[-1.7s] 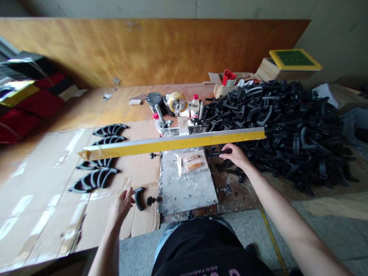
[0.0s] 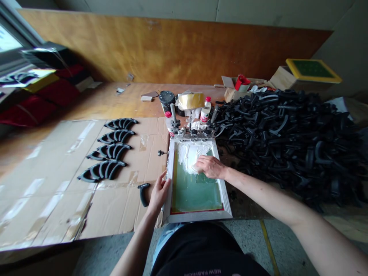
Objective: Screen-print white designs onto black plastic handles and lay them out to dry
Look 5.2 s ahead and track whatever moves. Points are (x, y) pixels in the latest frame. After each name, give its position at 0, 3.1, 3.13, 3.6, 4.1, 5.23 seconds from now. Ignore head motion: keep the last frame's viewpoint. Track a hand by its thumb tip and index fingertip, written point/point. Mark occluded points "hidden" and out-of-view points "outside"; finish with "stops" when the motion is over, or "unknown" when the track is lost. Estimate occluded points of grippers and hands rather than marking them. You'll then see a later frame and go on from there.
screen-printing frame: (195, 179) (199, 151) (199, 149) (199, 147) (198, 172) (196, 178)
small ink squeegee: (197, 166) (199, 135) (199, 135) (199, 135) (199, 135) (195, 161)
left hand: (171, 179)/(167, 172) (150, 147)/(161, 146) (151, 146)/(161, 145) (148, 142)/(163, 146) (157, 160)/(165, 162) (171, 176)/(169, 171)
right hand: (202, 167)/(199, 169) (194, 167)/(193, 162) (194, 166)/(193, 161) (193, 168)/(190, 160) (225, 142)/(224, 135) (200, 163)/(197, 165)

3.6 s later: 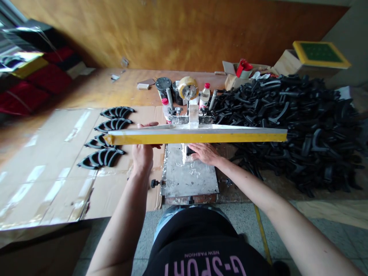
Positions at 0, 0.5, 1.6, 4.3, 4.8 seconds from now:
screen-printing frame: (195, 134) (195, 159) (194, 165) (194, 162) (193, 165)
small ink squeegee: (194, 113) (194, 113) (191, 146) (194, 119) (192, 138)
black plastic handle: (190, 151) hidden hidden hidden (138, 178)
left hand: (142, 125)/(158, 131) (152, 144)/(161, 148) (168, 163)/(166, 159) (153, 148)/(162, 149) (168, 166)/(165, 159)
right hand: (190, 155)/(188, 148) (223, 129)/(221, 123) (197, 150)/(194, 152) (217, 137)/(214, 135) (192, 141)/(192, 140)

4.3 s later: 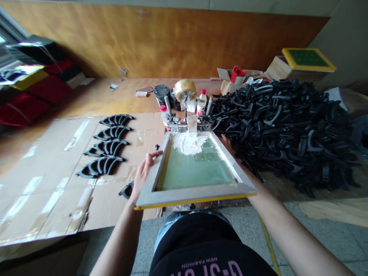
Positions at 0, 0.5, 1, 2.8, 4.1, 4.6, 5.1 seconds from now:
screen-printing frame: (193, 166) (193, 169) (193, 170) (186, 132) (195, 165) (199, 140) (196, 164)
small ink squeegee: (192, 124) (191, 143) (191, 157) (190, 119) stops
left hand: (153, 155)/(162, 155) (168, 171)/(164, 165) (168, 171)/(164, 165) unknown
right hand: (215, 141)/(212, 139) (191, 146)/(191, 145) (193, 157)/(191, 157) (205, 159)/(200, 153) (218, 133)/(217, 135) (187, 149)/(187, 143) (217, 132)/(216, 132)

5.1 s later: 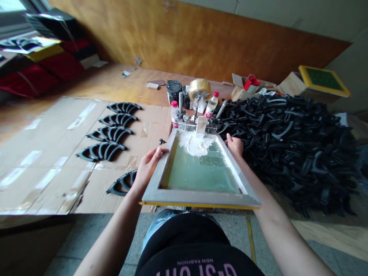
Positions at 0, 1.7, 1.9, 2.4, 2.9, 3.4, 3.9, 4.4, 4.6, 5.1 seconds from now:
screen-printing frame: (200, 165) (201, 159) (210, 130) (202, 133) stops
black plastic handle: (114, 189) (114, 189) (114, 189) (114, 189) (98, 196) (87, 183) (60, 177) (68, 179) (71, 179) (71, 179)
black plastic handle: (122, 185) (122, 185) (122, 185) (122, 185) (110, 191) (100, 179) (74, 174) (79, 176) stops
black plastic handle: (129, 181) (129, 181) (129, 181) (129, 181) (129, 181) (121, 177) (89, 173) stops
black plastic handle: (143, 177) (143, 177) (143, 177) (143, 177) (127, 181) (124, 176) (97, 172) (99, 174) stops
black plastic handle: hidden hidden (198, 156) (159, 187) (131, 176) (125, 178) (104, 173) (107, 174) stops
black plastic handle: hidden hidden hidden hidden hidden hidden hidden (246, 171) (244, 169) (200, 153)
left hand: (164, 149)/(168, 153) (153, 141)/(167, 143) (154, 124)/(166, 124) (153, 179)/(161, 185) (109, 194)/(116, 203) (130, 185)/(123, 181) (106, 182)/(97, 177) (145, 179)/(135, 169) (156, 174)/(146, 166) (162, 166)/(154, 158)
right hand: (224, 136)/(223, 136) (224, 127)/(223, 123) (213, 150)/(212, 146) (164, 187)/(163, 183) (132, 190)/(138, 183) (136, 185)/(135, 182) (186, 163)/(185, 161) (244, 178)/(245, 175) (239, 174)/(241, 172) (198, 160)/(191, 156)

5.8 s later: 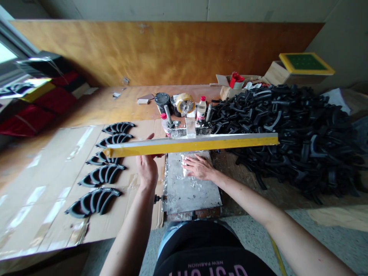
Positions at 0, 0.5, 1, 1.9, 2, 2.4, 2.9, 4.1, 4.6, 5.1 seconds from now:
screen-printing frame: (193, 143) (192, 143) (193, 172) (193, 177) (193, 177) (193, 177) (193, 146) (189, 143) (191, 158) (193, 177)
small ink squeegee: (190, 127) (190, 127) (190, 127) (190, 166) (192, 165) (192, 159) (196, 128) stops
black plastic handle: (187, 163) (191, 162) hidden hidden hidden hidden (151, 182) stops
left hand: (144, 146)/(154, 142) (145, 143)/(153, 138) (152, 165)/(162, 164) (169, 177)/(167, 171) (169, 177)/(167, 171) (169, 176)/(166, 170) (146, 146)/(153, 141) (153, 155)/(154, 158) unknown
right hand: (186, 175)/(182, 167) (190, 164)/(189, 153) (219, 142)/(216, 137) (194, 167)/(191, 168) (195, 168)/(193, 170) (191, 163)/(188, 160) unknown

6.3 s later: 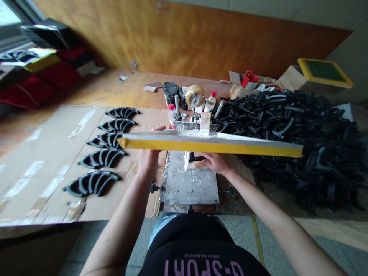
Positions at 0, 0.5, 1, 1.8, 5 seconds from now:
screen-printing frame: (206, 143) (198, 170) (194, 172) (195, 173) hidden
small ink squeegee: (205, 123) (205, 123) (206, 139) (194, 159) (181, 131)
left hand: (159, 134)/(162, 130) (161, 155)/(166, 155) (171, 168)/(168, 161) (171, 168)/(168, 161) unknown
right hand: (207, 156)/(203, 154) (227, 139)/(226, 134) (203, 142)/(206, 139) (197, 161)/(194, 162) unknown

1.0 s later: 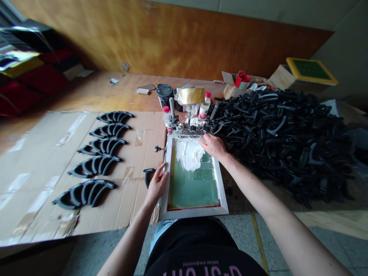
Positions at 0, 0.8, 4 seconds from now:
small ink squeegee: (203, 141) (192, 162) (178, 133)
right hand: (200, 143)/(203, 140) (195, 163)/(192, 164) unknown

